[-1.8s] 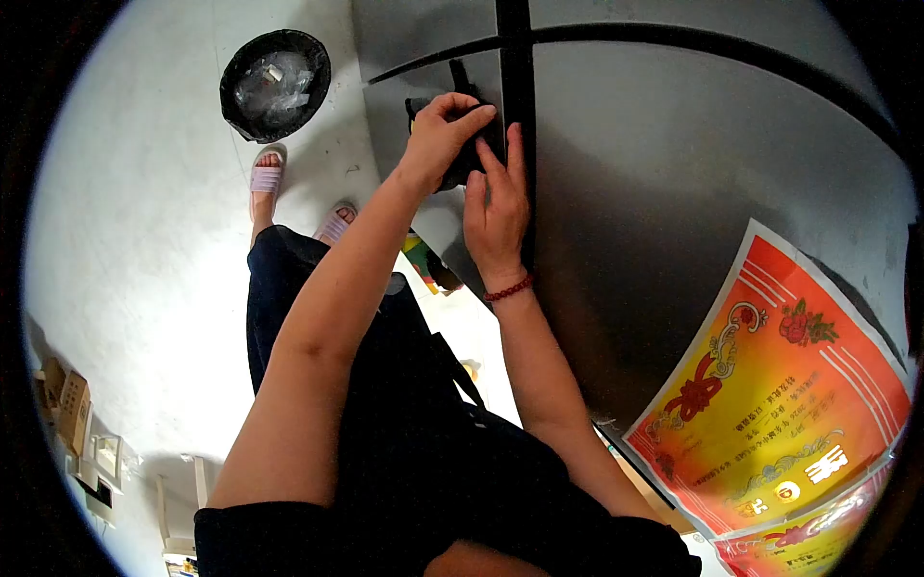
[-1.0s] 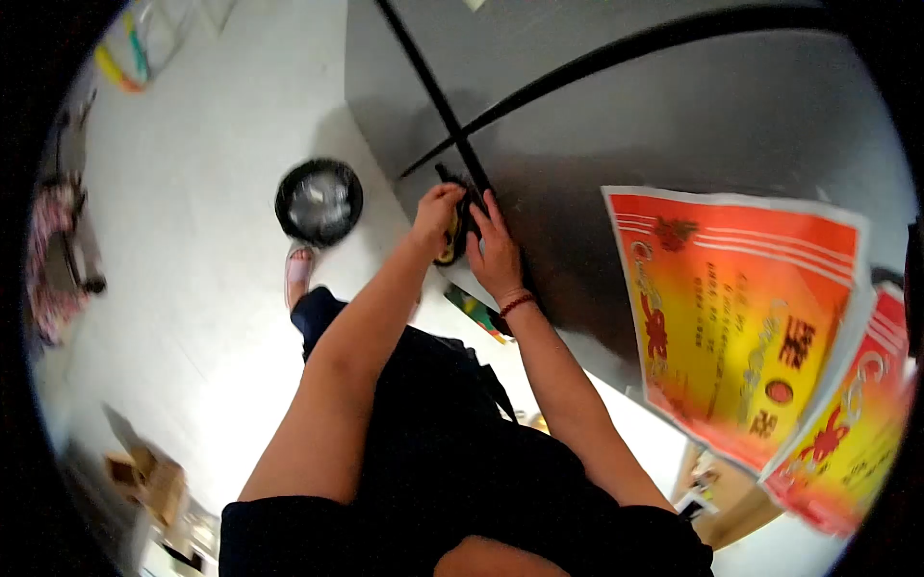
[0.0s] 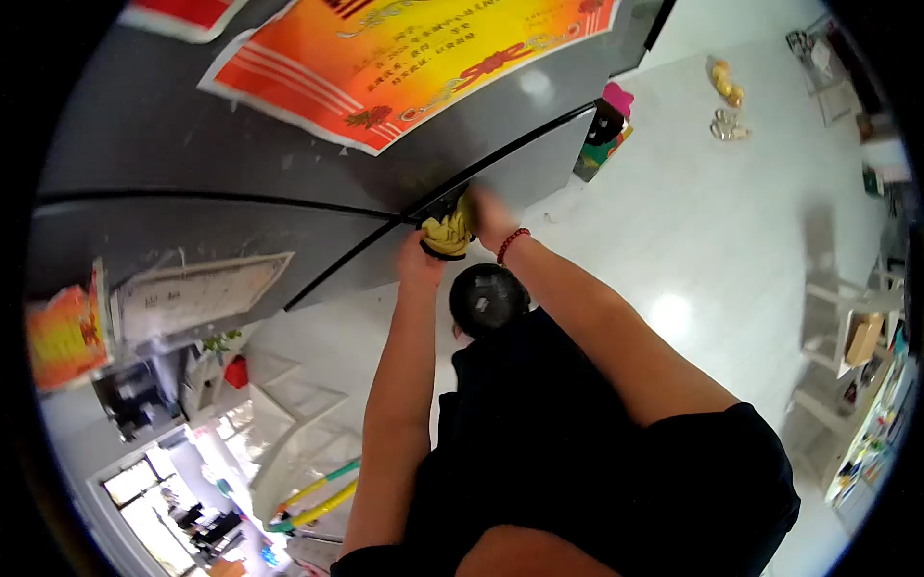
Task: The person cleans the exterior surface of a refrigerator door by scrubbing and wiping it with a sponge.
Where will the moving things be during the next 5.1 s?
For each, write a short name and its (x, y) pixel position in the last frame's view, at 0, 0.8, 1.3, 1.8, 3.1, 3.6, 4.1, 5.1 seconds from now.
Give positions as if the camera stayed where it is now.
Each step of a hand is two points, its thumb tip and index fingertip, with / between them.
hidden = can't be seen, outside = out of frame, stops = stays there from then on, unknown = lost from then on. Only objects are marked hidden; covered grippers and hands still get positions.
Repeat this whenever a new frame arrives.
left hand: (419, 228)/(431, 223) (424, 218)/(440, 217) (424, 217)/(436, 213) (425, 209)/(437, 208) stops
right hand: (470, 198)/(467, 197) (463, 193)/(465, 207) (462, 195)/(468, 205) (452, 202)/(462, 212) (454, 199)/(460, 208) (458, 199)/(463, 207) (461, 199)/(469, 206) (455, 205)/(464, 210)

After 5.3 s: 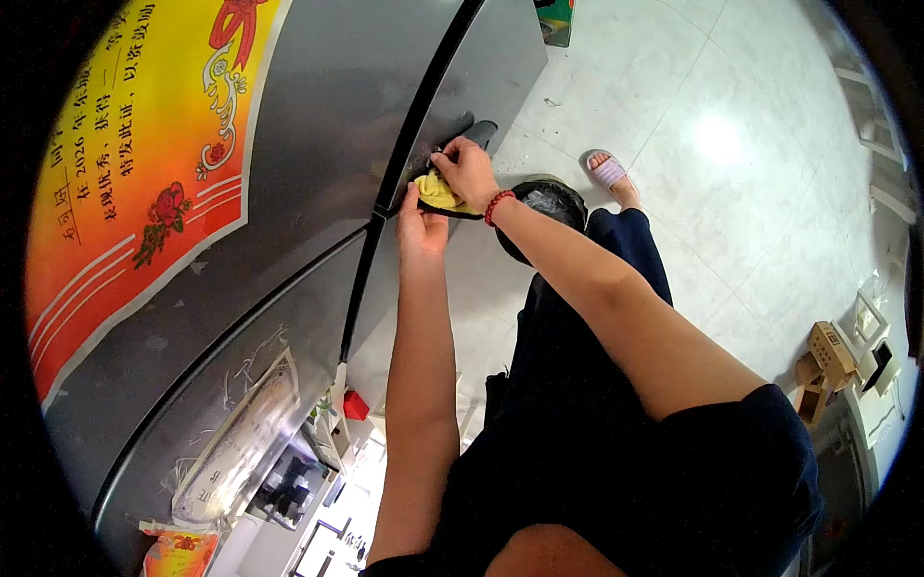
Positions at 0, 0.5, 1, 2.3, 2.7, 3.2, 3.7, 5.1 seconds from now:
right hand: (430, 159)/(446, 159) (417, 167)/(436, 168) (418, 166)/(437, 168) (416, 169)/(433, 166) (422, 161)/(435, 160) (416, 171)/(425, 161) (418, 176)/(423, 161) (432, 168)/(434, 171)

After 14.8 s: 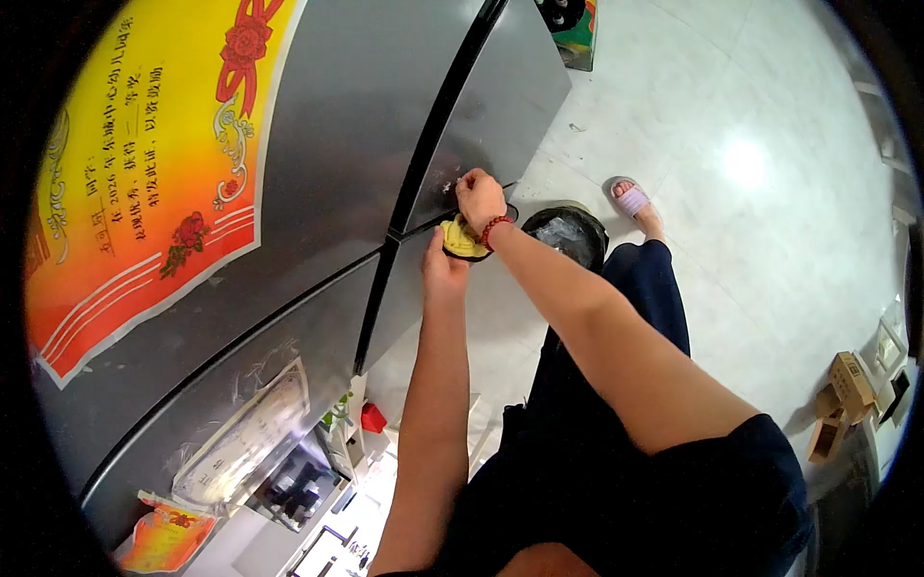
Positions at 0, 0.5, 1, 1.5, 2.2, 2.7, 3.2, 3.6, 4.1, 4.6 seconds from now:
yellow and dark gray cleaning cloth: (462, 237) (462, 234) (464, 230) (464, 232) (468, 231) (474, 228) (491, 210) (489, 202) (492, 196) (505, 136)
left hand: (435, 226)/(447, 220) (439, 222)/(450, 216) (437, 220)/(449, 215) (440, 221)/(452, 216) (436, 225)/(448, 220) (438, 226)/(449, 219) (453, 212)/(467, 205) (455, 197)/(469, 192) (458, 190)/(469, 187) (464, 140)/(463, 122)
right hand: (459, 181)/(464, 186) (456, 186)/(461, 189) (457, 184)/(461, 188) (453, 184)/(459, 187) (458, 182)/(461, 183) (469, 161)/(473, 164) (485, 141)/(490, 144) (487, 139)/(489, 140) (493, 130)/(499, 138) (516, 132)/(510, 118)

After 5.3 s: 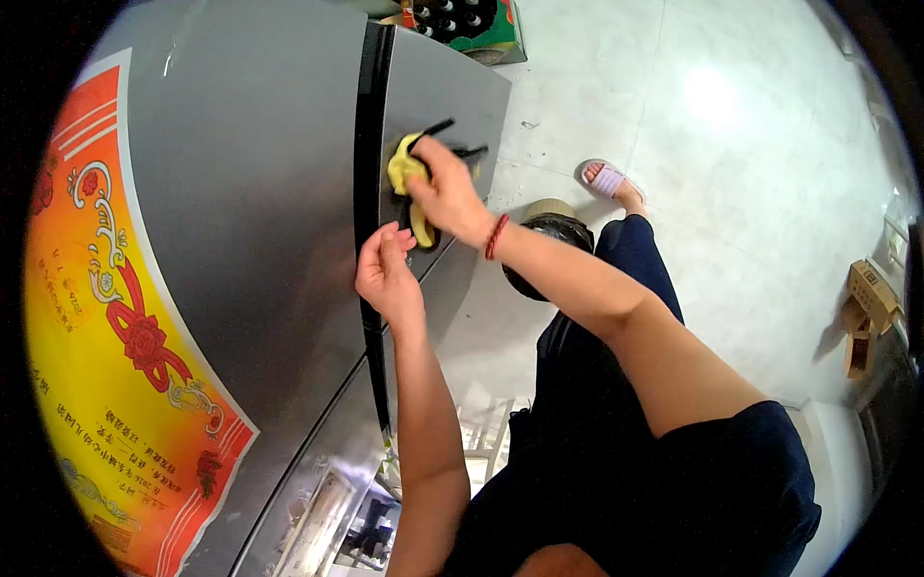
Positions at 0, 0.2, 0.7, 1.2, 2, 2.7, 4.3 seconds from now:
yellow and dark gray cleaning cloth: (411, 176) (431, 141) (453, 121) (421, 187) (406, 264) (437, 218) (430, 217)
left hand: (387, 233)/(395, 226) (387, 233)/(392, 223) (384, 235)/(392, 226) (376, 235)/(384, 226) (486, 383)/(488, 369) (468, 281)/(465, 271) (381, 168)/(378, 179)
right hand: (421, 155)/(423, 137) (429, 141)/(430, 126) (450, 111)/(459, 98) (419, 171)/(423, 162) (387, 240)/(384, 221) (418, 160)/(412, 166) (376, 186)/(395, 184)

